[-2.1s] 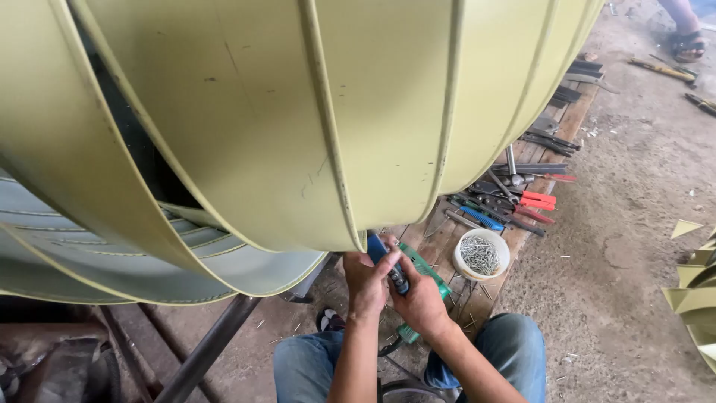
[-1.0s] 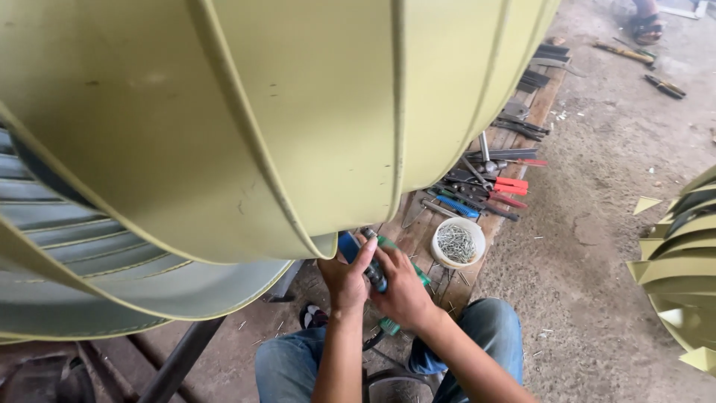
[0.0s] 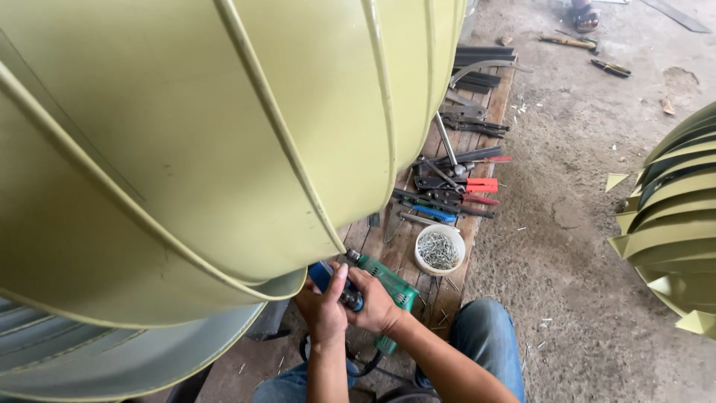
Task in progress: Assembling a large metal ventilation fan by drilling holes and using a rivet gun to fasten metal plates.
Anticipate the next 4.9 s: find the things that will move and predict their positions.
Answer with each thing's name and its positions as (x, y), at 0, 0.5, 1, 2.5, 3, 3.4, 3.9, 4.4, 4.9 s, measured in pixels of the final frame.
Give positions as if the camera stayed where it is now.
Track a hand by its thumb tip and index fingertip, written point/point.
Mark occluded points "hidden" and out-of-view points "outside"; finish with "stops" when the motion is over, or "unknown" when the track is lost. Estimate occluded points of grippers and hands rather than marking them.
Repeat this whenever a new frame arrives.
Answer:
blue hand rivet gun: (335, 285) (333, 284) (332, 282) (405, 292) (387, 268) (381, 269) (388, 279) (348, 365) (346, 346)
left hand: (342, 269)/(318, 258) (338, 265)/(324, 258) (352, 260)/(329, 255) (412, 332)/(412, 335) (401, 299)/(383, 304) (392, 294)/(382, 310) (396, 313)/(388, 324) outside (369, 388)/(368, 390)
right hand: (335, 307)/(331, 262) (360, 320)/(360, 271) (335, 298)/(333, 263) (421, 310)/(409, 312) (409, 267)/(397, 301) (397, 277)/(382, 299) (404, 287)/(392, 303) (439, 258)/(433, 257) (441, 240)/(439, 242)

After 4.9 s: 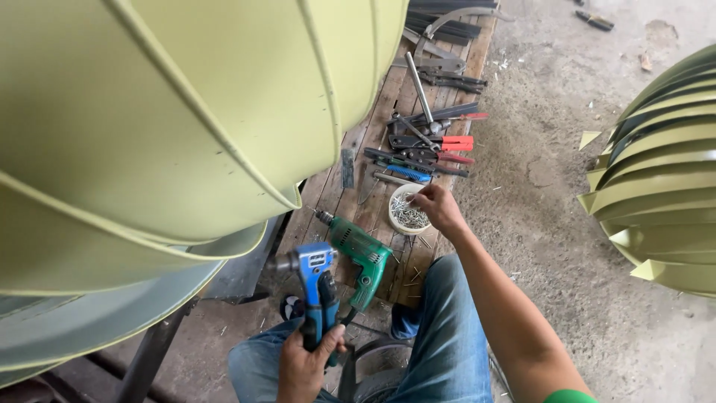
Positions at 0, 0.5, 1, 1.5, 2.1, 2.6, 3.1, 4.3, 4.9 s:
blue hand rivet gun: (317, 291) (288, 288) (268, 307) (259, 314) (271, 326) (282, 320) (332, 259) (275, 282) (275, 282)
small silver rivet: hidden (369, 233) (311, 257) (287, 269) hidden hidden hidden hidden hidden
left hand: (339, 328)/(338, 331) (321, 307)/(306, 318) (306, 319)/(288, 324) (300, 324)/(280, 328) (311, 337)/(289, 342) (317, 340)/(297, 350) (362, 290)/(348, 297) outside outside
right hand: (416, 194)/(413, 196) (380, 238)/(377, 225) (313, 261)/(315, 253) (294, 272)/(294, 265) (305, 265)/(304, 260) (328, 316)/(315, 290) (368, 267)/(371, 241) (316, 152)/(303, 155) (298, 153)/(281, 147)

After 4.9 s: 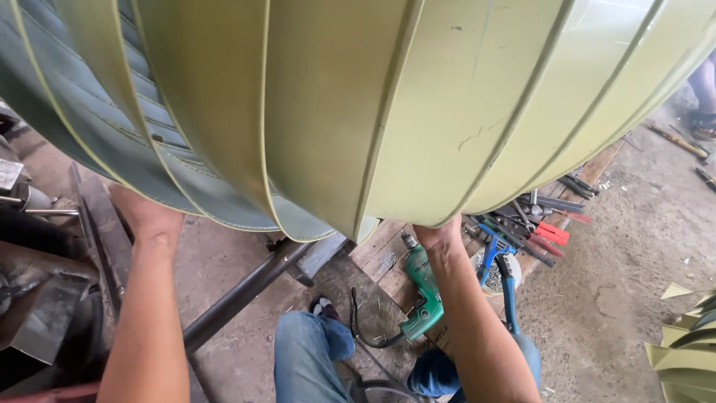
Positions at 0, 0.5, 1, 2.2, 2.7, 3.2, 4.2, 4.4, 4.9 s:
blue hand rivet gun: (497, 260) (497, 260) (497, 260) (497, 260) (497, 260) (517, 248) (522, 259) stops
green electric drill: (424, 284) (424, 284) (424, 284) (424, 284) (424, 284) (424, 284) (431, 274) (431, 272) (474, 278)
large yellow-green turbine ventilation fan: (341, 106) (366, 103) (372, 137) (348, 131) (363, 120) (363, 117) (370, 113) (357, 109) (353, 102)
left hand: (171, 150)/(147, 136) (232, 186)/(222, 182) (380, 193)/(391, 180) (408, 176)/(400, 171) (415, 173)/(408, 165) (418, 176)/(396, 160) (405, 181)/(378, 167) (411, 175)/(373, 158) (417, 166)/(399, 154)
right hand: (447, 176)/(431, 163) (477, 148)/(463, 150) (423, 193)/(444, 184) (450, 220)/(456, 221) (469, 279)/(494, 262) (486, 270)/(509, 244) (433, 280)/(447, 280) (439, 275)/(448, 273) (487, 303)/(503, 277)

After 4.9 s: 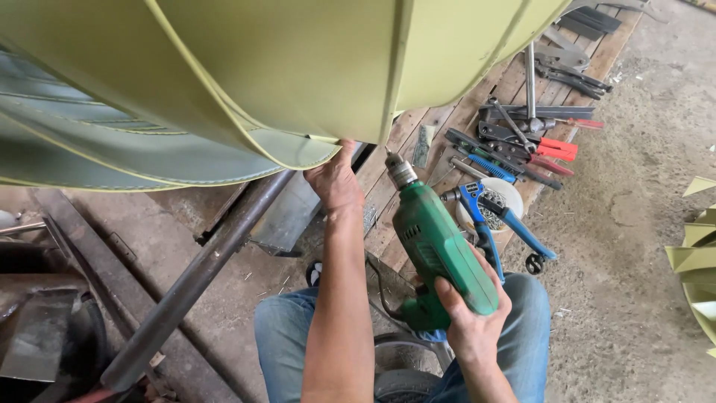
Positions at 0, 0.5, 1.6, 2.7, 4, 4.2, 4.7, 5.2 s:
blue hand rivet gun: (483, 213) (483, 213) (483, 213) (483, 213) (474, 220) (479, 220) (407, 187) (402, 189)
green electric drill: (441, 246) (437, 241) (428, 246) (416, 231) (407, 228) (407, 231) (389, 259) (389, 259)
large yellow-green turbine ventilation fan: (246, 73) (252, 77) (269, 76) (269, 72) (273, 57) stops
left hand: (348, 133)/(328, 122) (351, 138)/(317, 122) (357, 139)/(313, 130) (350, 148)/(323, 138) (425, 219)/(388, 210) (417, 213)/(389, 201) (436, 195)/(409, 178) (425, 188)/(399, 174)
right hand: (443, 281)/(466, 244) (436, 277)/(459, 239) (422, 270)/(451, 236) (408, 255)/(443, 216) (456, 228)/(485, 206) (459, 220)/(493, 204) (402, 200)/(411, 191) (394, 202)/(406, 198)

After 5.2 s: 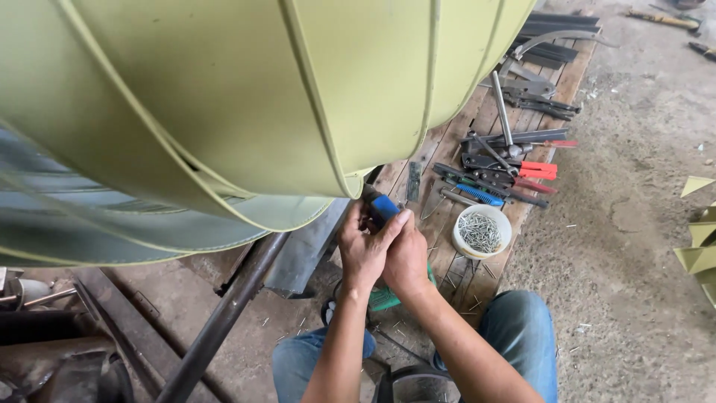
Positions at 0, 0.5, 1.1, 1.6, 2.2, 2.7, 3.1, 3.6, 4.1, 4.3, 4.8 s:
blue hand rivet gun: (386, 213) (375, 220) (374, 219) (367, 220) (379, 212) (380, 220) (383, 223) (377, 219) (375, 213) (380, 217) (375, 208)
left hand: (404, 211)/(381, 199) (381, 226)/(369, 196) (384, 231)/(367, 195) (371, 235)/(367, 199) (393, 217)/(378, 199) (377, 198)/(342, 171) (372, 195)/(341, 163) (369, 193)/(337, 164) (372, 194)/(339, 170) (371, 192)/(338, 168) (373, 190)/(337, 161)
right hand: (381, 226)/(393, 220) (376, 237)/(386, 208) (373, 240)/(390, 224) (373, 235)/(388, 208) (381, 227)/(382, 203) (372, 247)/(377, 222) (378, 261)/(387, 212) (378, 260)/(384, 221) (368, 243)/(371, 232) (380, 259)/(386, 215) (366, 244)/(375, 217)

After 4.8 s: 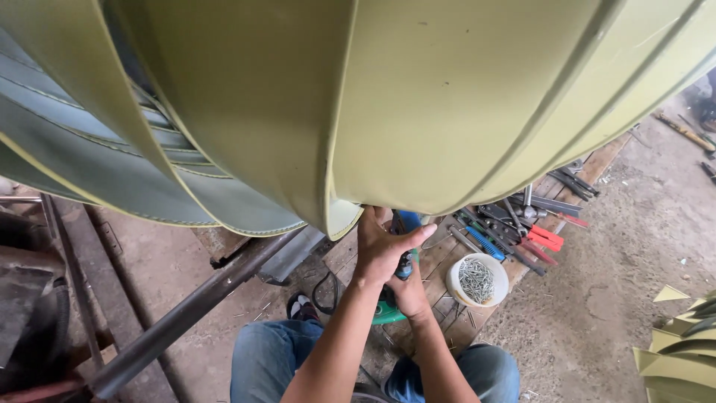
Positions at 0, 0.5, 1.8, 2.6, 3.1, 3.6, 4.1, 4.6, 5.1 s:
blue hand rivet gun: (407, 241) (431, 299) (417, 344) (396, 360) (425, 346) (499, 292) (492, 280) (469, 285) (469, 285)
large yellow-green turbine ventilation fan: (336, 101) (336, 101) (336, 101) (336, 101) (336, 101) (336, 101) (336, 101) (345, 143) (368, 162)
small silver rivet: hidden hidden (494, 287) (440, 374) hidden hidden hidden hidden hidden
left hand: (431, 233)/(400, 187) (440, 341)/(433, 309) (411, 369)/(389, 357) (386, 385)/(370, 363) (429, 387)/(408, 364) (481, 334)/(468, 307) (376, 258)/(381, 254) (340, 216)/(350, 203) (342, 196)/(352, 190)
right hand: (381, 271)/(396, 246) (395, 325)/(398, 300) (497, 290)/(496, 285) (440, 389)/(441, 373) (409, 379)/(418, 346) (496, 323)/(509, 311) (492, 300)/(514, 288) (344, 223)/(378, 193) (348, 197)/(366, 183)

